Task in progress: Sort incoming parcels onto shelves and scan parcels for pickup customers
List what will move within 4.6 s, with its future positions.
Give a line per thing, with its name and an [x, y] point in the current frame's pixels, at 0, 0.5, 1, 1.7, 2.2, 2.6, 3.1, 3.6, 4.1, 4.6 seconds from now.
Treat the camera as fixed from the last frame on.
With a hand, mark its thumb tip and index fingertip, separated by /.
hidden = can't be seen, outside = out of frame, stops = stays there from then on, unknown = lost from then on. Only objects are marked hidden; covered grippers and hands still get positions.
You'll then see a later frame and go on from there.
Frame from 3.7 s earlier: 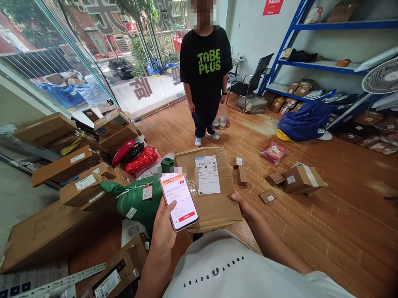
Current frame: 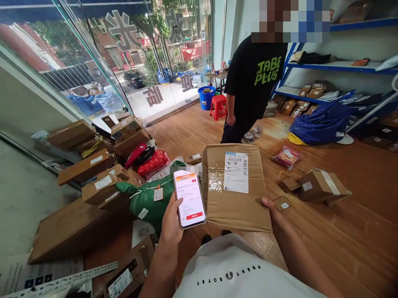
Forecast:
smartphone with white and orange app screen: [190, 199] [191, 195] [190, 196] [190, 196] [192, 197] [192, 198] [193, 196] [193, 194] stops
left hand: [182, 197]/[182, 184] [187, 192]/[183, 182] [189, 193]/[184, 182] stops
right hand: [261, 199]/[249, 200] [258, 197]/[245, 187] [259, 199]/[245, 188] [255, 199]/[243, 188] stops

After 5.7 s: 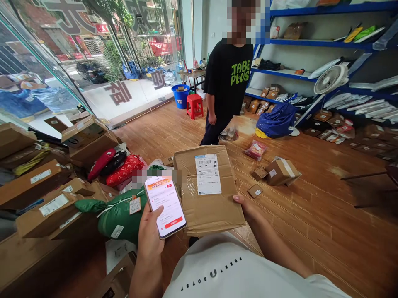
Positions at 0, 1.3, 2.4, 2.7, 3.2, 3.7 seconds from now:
left hand: [163, 204]/[157, 192] [162, 208]/[157, 196] [161, 211]/[156, 196] [161, 212]/[154, 197] [161, 211]/[156, 198] [169, 209]/[161, 198]

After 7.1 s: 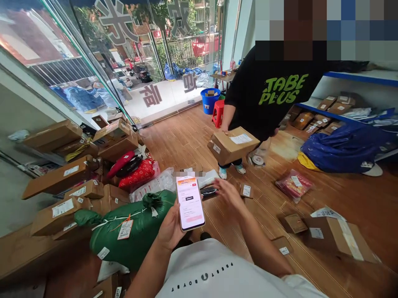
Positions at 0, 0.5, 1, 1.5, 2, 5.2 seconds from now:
smartphone with white and orange app screen: [190, 202] [184, 196] [186, 187] [224, 153] [257, 129] hidden
left hand: [181, 201]/[188, 189] [172, 194]/[178, 183] [175, 182]/[182, 175] [223, 143]/[224, 142] [261, 116]/[260, 120] unknown
right hand: [221, 181]/[217, 179] [187, 181]/[185, 185] [190, 174]/[188, 179] [234, 138]/[231, 143] [270, 113]/[267, 119] unknown

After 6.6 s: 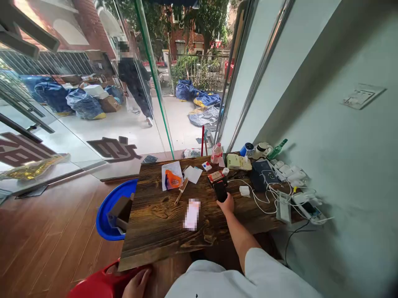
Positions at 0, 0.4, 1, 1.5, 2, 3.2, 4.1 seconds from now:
black smartphone: [220, 190] [208, 200] [196, 212] [189, 212] [188, 213] [190, 212] [209, 196]
left hand: [148, 269]/[154, 271] [210, 214]/[206, 206] [186, 213]/[188, 205] [180, 213]/[181, 204] [179, 215]/[179, 206] [192, 225]/[178, 208] [190, 215]/[186, 209]
right hand: [219, 201]/[227, 193] [206, 211]/[212, 200] [198, 220]/[193, 207] [193, 220]/[188, 208] [193, 221]/[188, 208] [195, 215]/[187, 204] [206, 209]/[214, 195]

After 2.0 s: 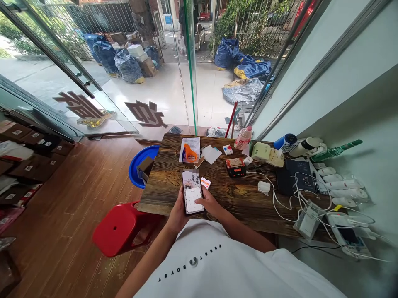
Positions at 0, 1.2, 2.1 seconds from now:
black smartphone: [193, 192] [194, 191] [220, 181]
left hand: [183, 191]/[186, 183] [193, 204]/[184, 183] [194, 194]/[192, 186]
right hand: [196, 201]/[193, 187] [198, 197]/[194, 183] [213, 192]/[225, 181]

